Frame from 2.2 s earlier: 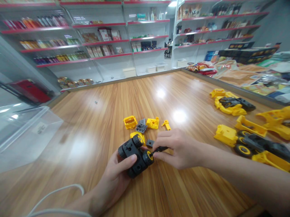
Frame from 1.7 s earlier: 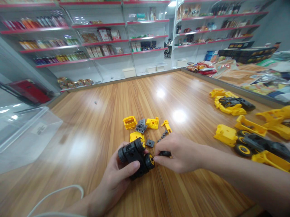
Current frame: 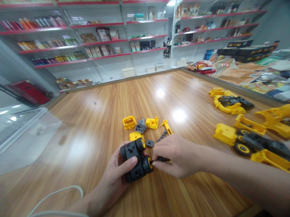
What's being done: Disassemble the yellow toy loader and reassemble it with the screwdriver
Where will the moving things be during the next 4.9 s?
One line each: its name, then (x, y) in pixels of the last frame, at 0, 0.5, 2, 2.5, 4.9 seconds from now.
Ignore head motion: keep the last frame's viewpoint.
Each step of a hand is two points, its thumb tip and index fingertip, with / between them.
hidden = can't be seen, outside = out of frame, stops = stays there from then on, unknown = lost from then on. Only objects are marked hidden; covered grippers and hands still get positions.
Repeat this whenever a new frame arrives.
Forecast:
black wheeled toy chassis: (135, 160) (135, 161) (137, 172) (134, 174) (153, 194)
black screwdriver: (162, 159) (163, 156) (167, 133) (164, 134) (168, 127)
left hand: (138, 156)/(138, 148) (137, 156)/(137, 148) (136, 156)/(140, 148) (128, 149)/(142, 148) unknown
right hand: (159, 164)/(158, 164) (159, 163)/(160, 162) (164, 135)/(160, 134) (161, 135)/(160, 138) (164, 128)/(163, 130)

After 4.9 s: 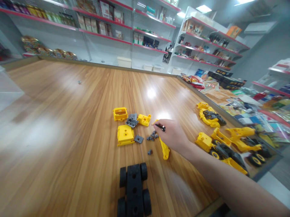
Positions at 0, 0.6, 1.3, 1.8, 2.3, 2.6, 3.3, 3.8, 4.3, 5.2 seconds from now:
black wheeled toy chassis: (134, 190) (134, 190) (134, 190) (134, 190) (134, 190) (134, 190) (133, 186) (132, 165) stops
black screwdriver: (161, 127) (160, 127) (158, 128) (160, 128) (159, 127) (160, 128) (146, 168) (152, 148) (151, 141) (144, 133)
yellow toy cab: (120, 114) (120, 114) (120, 114) (120, 114) (120, 114) (120, 114) (120, 114) (112, 112) (116, 115) (120, 126)
right hand: (156, 127)/(155, 129) (156, 127)/(155, 130) (155, 128)/(154, 133) (155, 128)/(152, 132) (154, 128)/(156, 134) (155, 128)/(156, 133) (145, 172)/(134, 171) (146, 149)/(138, 144) (149, 140)/(141, 139) (147, 132)/(141, 131)

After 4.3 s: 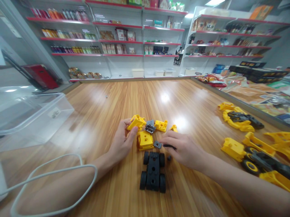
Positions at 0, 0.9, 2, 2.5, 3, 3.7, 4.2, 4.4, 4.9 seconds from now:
black screwdriver: (169, 146) (162, 139) (172, 146) (172, 147) (177, 145) (173, 146) (178, 136) (172, 139) (163, 142)
yellow toy cab: (136, 123) (141, 132) (145, 135) (148, 141) (147, 137) (148, 145) (142, 137) stops
dark gray seat insert: (150, 128) (153, 128) (159, 139) (159, 141) (161, 137) (157, 150) hidden hidden hidden
left hand: (138, 129)/(136, 126) (135, 130)/(137, 132) (143, 144)/(148, 132) (144, 152)/(146, 150) (143, 146)/(143, 144) (150, 159)/(153, 141) (144, 142)/(141, 131) (145, 143)/(144, 132) (143, 143)/(140, 129)
right hand: (167, 146)/(160, 144) (165, 138)/(159, 137) (159, 153)/(162, 144) (162, 148)/(158, 136) (164, 146)/(164, 132) (161, 152)/(157, 130) (171, 136)/(167, 137) (168, 140)/(166, 140) (162, 144)/(163, 145)

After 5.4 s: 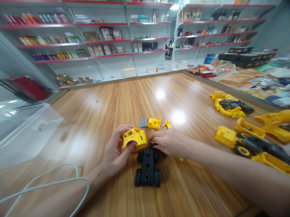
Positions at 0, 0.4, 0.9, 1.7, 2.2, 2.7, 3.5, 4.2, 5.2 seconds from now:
black screwdriver: (159, 137) (161, 135) (167, 138) (162, 146) (168, 140) (165, 147) (166, 141) (160, 147) (161, 150)
yellow toy cab: (135, 139) (136, 141) (139, 145) (138, 148) (140, 146) (140, 148) (140, 147) (141, 148) (138, 152)
gray square grille plate: (150, 143) (153, 136) (147, 140) (146, 148) (144, 146) (145, 148) (145, 147) (148, 147) (147, 149)
gray plastic screw: (164, 155) (164, 155) (164, 155) (164, 155) (164, 155) (159, 152) (148, 147) (150, 147) hidden
left hand: (135, 143)/(132, 131) (134, 145)/(131, 135) (137, 152)/(137, 137) (136, 153)/(136, 140) (136, 151)/(133, 143) (136, 154)/(133, 144) (137, 153)/(134, 143) (139, 157)/(138, 142) (141, 161)/(138, 148)
right hand: (155, 146)/(153, 145) (156, 137)/(153, 136) (153, 142)/(151, 138) (151, 152)/(145, 144) (160, 146)/(161, 146) (165, 151)/(166, 153) (153, 148)/(155, 145) (157, 150)/(155, 150) (155, 155)/(148, 147)

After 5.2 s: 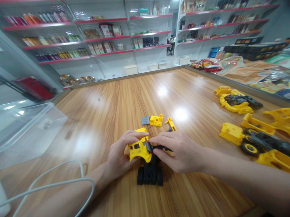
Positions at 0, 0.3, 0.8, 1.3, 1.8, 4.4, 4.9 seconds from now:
right hand: (157, 153)/(150, 145) (158, 151)/(148, 146) (157, 153)/(151, 148) (160, 152)/(158, 151) (160, 153)/(154, 148) (158, 154)/(155, 152) (158, 154)/(155, 152)

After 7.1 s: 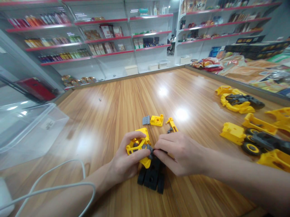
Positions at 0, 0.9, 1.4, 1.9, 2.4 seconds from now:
right hand: (158, 153)/(159, 155) (157, 153)/(159, 156) (158, 160)/(152, 151) (158, 155)/(157, 156) (157, 156)/(160, 158)

